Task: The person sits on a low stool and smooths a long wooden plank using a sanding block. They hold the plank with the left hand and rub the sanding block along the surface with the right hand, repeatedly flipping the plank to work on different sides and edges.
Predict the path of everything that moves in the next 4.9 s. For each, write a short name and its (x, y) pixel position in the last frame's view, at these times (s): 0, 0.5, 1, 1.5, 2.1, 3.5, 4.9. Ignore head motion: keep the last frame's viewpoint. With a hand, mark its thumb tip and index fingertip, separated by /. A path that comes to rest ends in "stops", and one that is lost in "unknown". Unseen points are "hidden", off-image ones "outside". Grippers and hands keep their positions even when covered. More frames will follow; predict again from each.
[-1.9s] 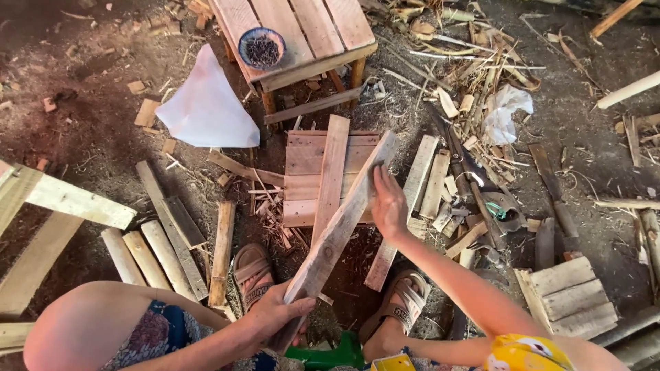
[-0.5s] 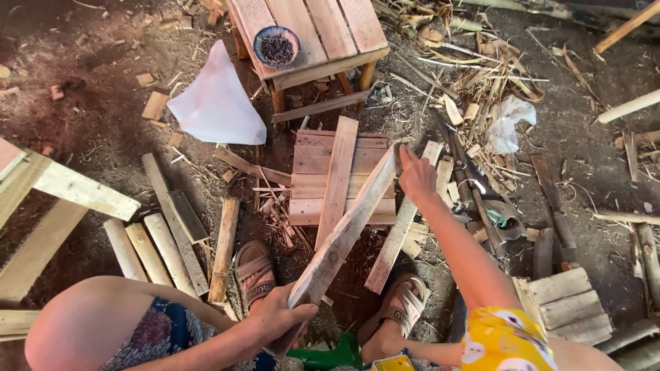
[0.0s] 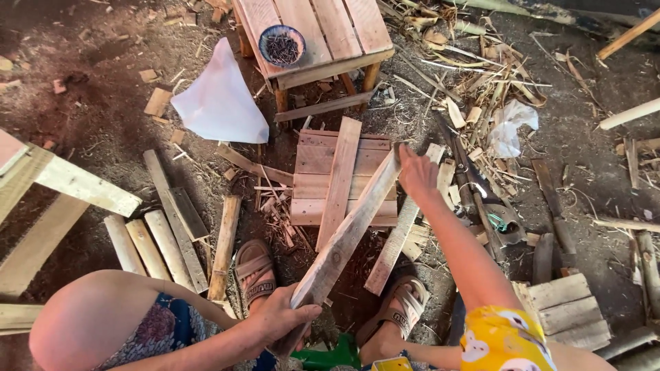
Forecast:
long weathered wooden plank: (340, 245) (341, 247) (342, 246) (343, 243) (346, 238) (355, 234) (358, 234)
reddish-brown sanding block: (399, 155) (398, 158) (394, 166) (393, 170) (397, 162) (416, 154) (401, 171)
left hand: (319, 309)/(314, 299) (319, 309)/(314, 293) (318, 309)/(313, 294) (325, 305)/(319, 296) (317, 308)/(315, 287) (299, 316)/(317, 265) (302, 321)/(315, 266)
right hand: (413, 166)/(405, 149) (418, 179)/(401, 150) (418, 191)/(397, 158) (415, 190)/(392, 161) (414, 187)/(399, 152) (429, 170)/(415, 146) (421, 194)/(400, 166)

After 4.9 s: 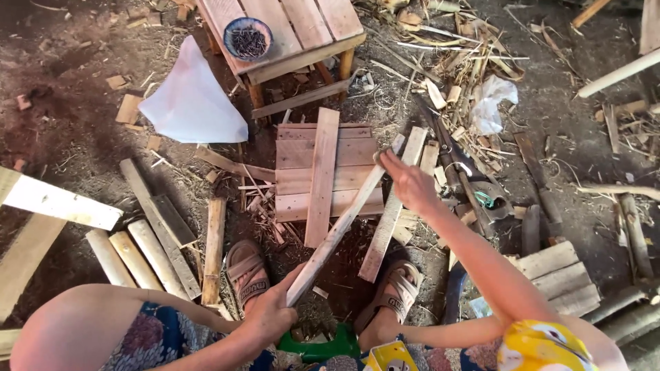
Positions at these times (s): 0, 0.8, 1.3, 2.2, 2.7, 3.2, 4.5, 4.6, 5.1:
long weathered wooden plank: (341, 226) (333, 237) (333, 234) (331, 234) (334, 230) (333, 231) (326, 231) stops
reddish-brown sanding block: (382, 158) (393, 161) (387, 152) (394, 142) (398, 132) (393, 156) (365, 163) (373, 157) (372, 166)
left hand: (291, 317)/(301, 262) (308, 292)/(309, 282) (302, 278)/(314, 264) (296, 277)/(307, 255) (303, 273)/(310, 251) (298, 271)/(315, 255) (295, 264)/(302, 252) stops
right hand: (403, 179)/(379, 153) (394, 177)/(391, 154) (398, 169)/(382, 147) (390, 156)/(395, 132) (404, 149)/(403, 125) (395, 153)/(384, 146) (383, 186)/(362, 161) (387, 171)/(371, 150) (390, 186)/(368, 160)

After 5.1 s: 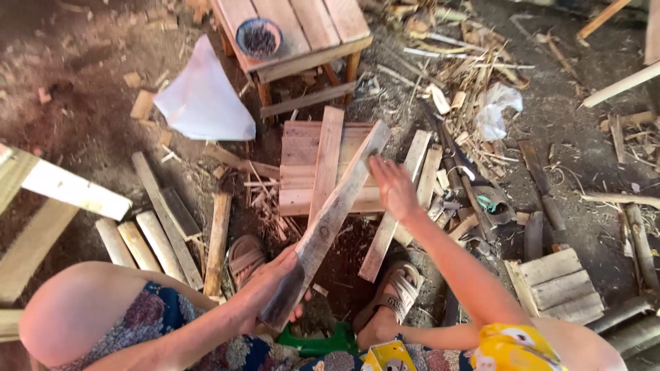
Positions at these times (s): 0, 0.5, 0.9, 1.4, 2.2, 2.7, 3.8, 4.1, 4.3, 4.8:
long weathered wooden plank: (328, 223) (353, 194) (339, 222) (329, 203) (329, 205) (339, 207) (307, 222) (311, 218) (313, 219) (317, 220)
reddish-brown sanding block: (373, 163) (475, 156) (467, 142) (429, 154) (382, 166) (414, 158) (399, 161) (401, 184) (401, 192) (393, 198)
left hand: (296, 255)/(305, 243) (299, 267)/(308, 227) (307, 250)/(312, 257) (289, 247)/(304, 209) (281, 251)/(290, 221) (280, 265)/(299, 225) (260, 257)/(277, 237) (264, 253)/(282, 235) (268, 253)/(283, 234) (272, 255)/(283, 232)
right hand: (391, 183)/(370, 157) (476, 158)/(472, 153) (475, 153)/(455, 139) (427, 161)/(428, 142) (391, 180)/(378, 162) (430, 179)/(412, 152) (411, 177)/(401, 155) (404, 182)/(396, 166) (393, 183)/(394, 183) (381, 185)/(384, 185)

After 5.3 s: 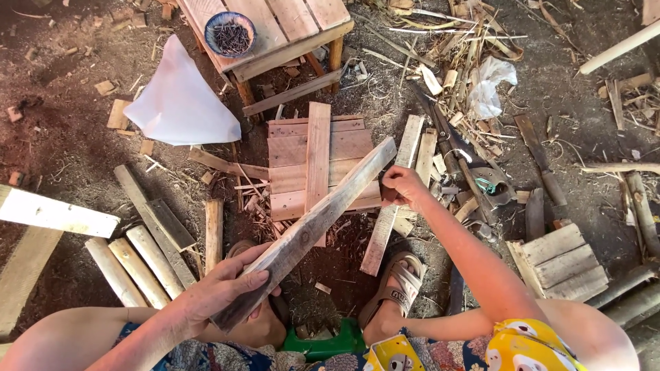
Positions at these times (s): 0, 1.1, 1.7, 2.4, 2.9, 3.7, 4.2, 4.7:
long weathered wooden plank: (309, 228) (307, 228) (312, 220) (316, 191) stops
reddish-brown sanding block: (390, 191) (382, 175) (381, 175) (348, 146) (327, 184) (347, 170) (330, 174) (303, 213)
left hand: (265, 273)/(275, 243) (263, 268)/(278, 244) (273, 260)/(284, 233) (294, 236)/(295, 205) (286, 219)/(289, 215) (285, 221)/(292, 218) (285, 220)/(294, 217) (283, 225)/(296, 218)
right hand: (382, 182)/(383, 181) (391, 176)/(380, 154) (380, 182)/(372, 172) (352, 162)/(342, 141) (344, 196)/(326, 181) (345, 180)/(336, 166) (342, 193)/(323, 176) (315, 233)/(294, 219)

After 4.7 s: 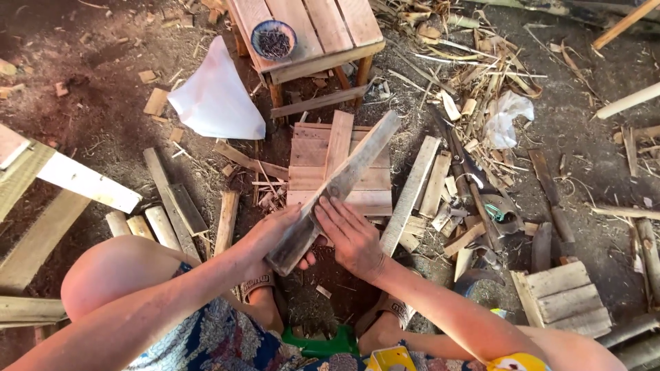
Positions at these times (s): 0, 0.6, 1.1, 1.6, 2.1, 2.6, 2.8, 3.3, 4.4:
long weathered wooden plank: (334, 190) (328, 196) (323, 197) stops
reddish-brown sanding block: (322, 206) (365, 172) (345, 173) (342, 176) (384, 131) (387, 126) stops
left hand: (302, 213)/(314, 211) (289, 221)/(305, 213) (283, 221)/(297, 216) (285, 225)/(298, 220) (277, 234)/(294, 230) (275, 230)/(291, 226) (275, 227)/(294, 225) (277, 228)/(293, 221) (280, 229)/(295, 225)
right hand: (330, 227)/(313, 210) (374, 190)/(361, 170) (347, 182)/(332, 168) (358, 196)/(335, 179) (404, 151)/(385, 123) (397, 147)/(388, 118) (398, 139)/(389, 117) (388, 138)/(388, 117) (397, 140)/(391, 117)

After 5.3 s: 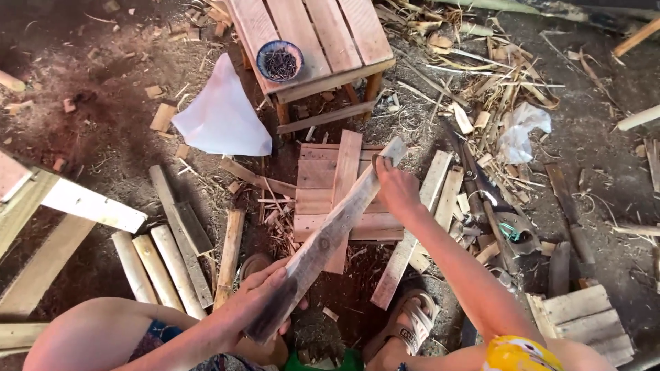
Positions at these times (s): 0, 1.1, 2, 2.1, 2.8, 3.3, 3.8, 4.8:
long weathered wooden plank: (328, 238) (326, 240) (330, 233) (331, 232) (333, 236) (323, 241) (332, 233) (338, 228)
reddish-brown sanding block: (378, 164) (386, 169) (372, 195) (372, 194) (396, 207) (396, 188) (389, 187) (320, 253)
left hand: (285, 268)/(301, 260) (284, 272)/(297, 259) (290, 268)/(307, 255) (292, 270)/(307, 257) (295, 272)/(304, 253) (286, 274)/(303, 255) (290, 279)/(297, 258) (298, 258)/(304, 274)
right hand: (399, 188)/(378, 158) (391, 189)/(386, 162) (373, 215)/(369, 186) (371, 212)/(368, 188) (404, 218)/(400, 202) (393, 202)/(395, 179) (388, 203)/(382, 177) (339, 267)/(318, 245)

